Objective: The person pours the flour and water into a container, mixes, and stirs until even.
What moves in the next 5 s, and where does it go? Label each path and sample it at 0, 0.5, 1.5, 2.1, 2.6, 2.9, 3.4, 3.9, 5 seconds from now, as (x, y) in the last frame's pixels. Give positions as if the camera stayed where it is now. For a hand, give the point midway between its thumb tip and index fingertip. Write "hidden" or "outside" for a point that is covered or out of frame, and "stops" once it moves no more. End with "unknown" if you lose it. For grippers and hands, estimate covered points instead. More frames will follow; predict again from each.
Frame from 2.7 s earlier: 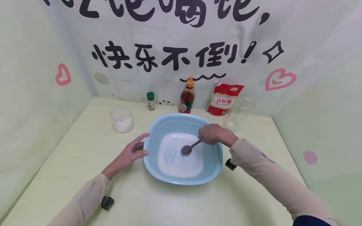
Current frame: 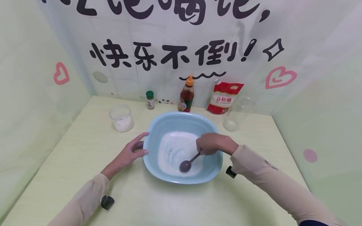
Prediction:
dark brown spoon: (190, 162) (193, 139) (191, 135) (168, 157) (191, 138) (175, 133) (180, 164) (196, 132) (200, 144)
right hand: (203, 155) (203, 139) (201, 135) (182, 155) (203, 137) (187, 136) (194, 159) (200, 135) (210, 141)

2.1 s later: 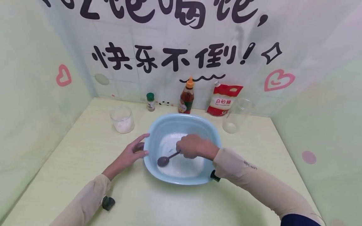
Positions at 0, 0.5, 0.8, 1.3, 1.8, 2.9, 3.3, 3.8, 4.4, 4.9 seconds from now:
dark brown spoon: (169, 158) (191, 139) (175, 134) (180, 165) (196, 133) (200, 145) (183, 134) (172, 157) (193, 142) (172, 144)
right hand: (182, 155) (203, 138) (187, 137) (194, 160) (200, 136) (210, 142) (193, 136) (184, 155) (200, 143) (180, 146)

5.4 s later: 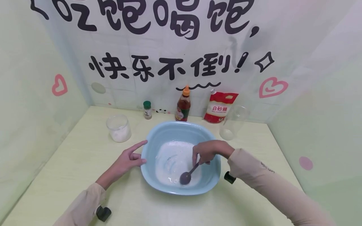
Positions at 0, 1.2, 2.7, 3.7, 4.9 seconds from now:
dark brown spoon: (190, 173) (169, 172) (188, 159) (180, 159) (193, 148)
right hand: (198, 166) (180, 170) (197, 158) (190, 158) (201, 148)

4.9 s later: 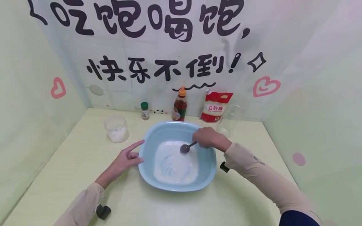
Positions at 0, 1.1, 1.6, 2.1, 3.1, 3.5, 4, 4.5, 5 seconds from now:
dark brown spoon: (189, 146) (186, 144) (177, 172) (182, 166) (192, 154) (172, 157) (199, 161) (176, 150) (179, 170)
right hand: (197, 146) (193, 144) (187, 166) unknown

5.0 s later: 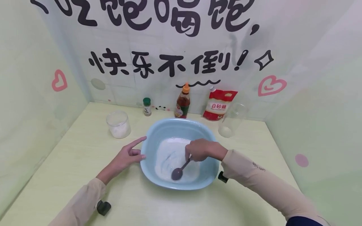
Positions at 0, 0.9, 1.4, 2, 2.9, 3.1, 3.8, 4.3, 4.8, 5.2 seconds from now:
dark brown spoon: (182, 169) (169, 140) (177, 169) (184, 140) (196, 163) (196, 144) (169, 167) (196, 146) (169, 150) (184, 167)
right hand: (191, 161) (178, 143) (187, 164) (193, 141) (205, 156) (204, 144) (180, 162) (205, 144) (179, 148) (195, 160)

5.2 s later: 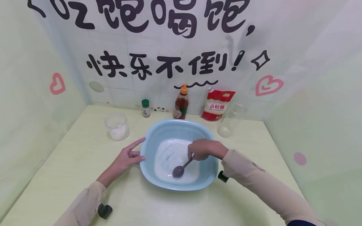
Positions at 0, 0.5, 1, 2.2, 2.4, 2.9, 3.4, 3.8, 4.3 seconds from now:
dark brown spoon: (183, 167) (184, 141) (166, 159) (170, 147) (166, 159) (194, 165) (181, 141) (165, 152) (189, 168)
right hand: (194, 161) (194, 140) (177, 157) (180, 146) (177, 158) (204, 159) (191, 141) (175, 152) (199, 160)

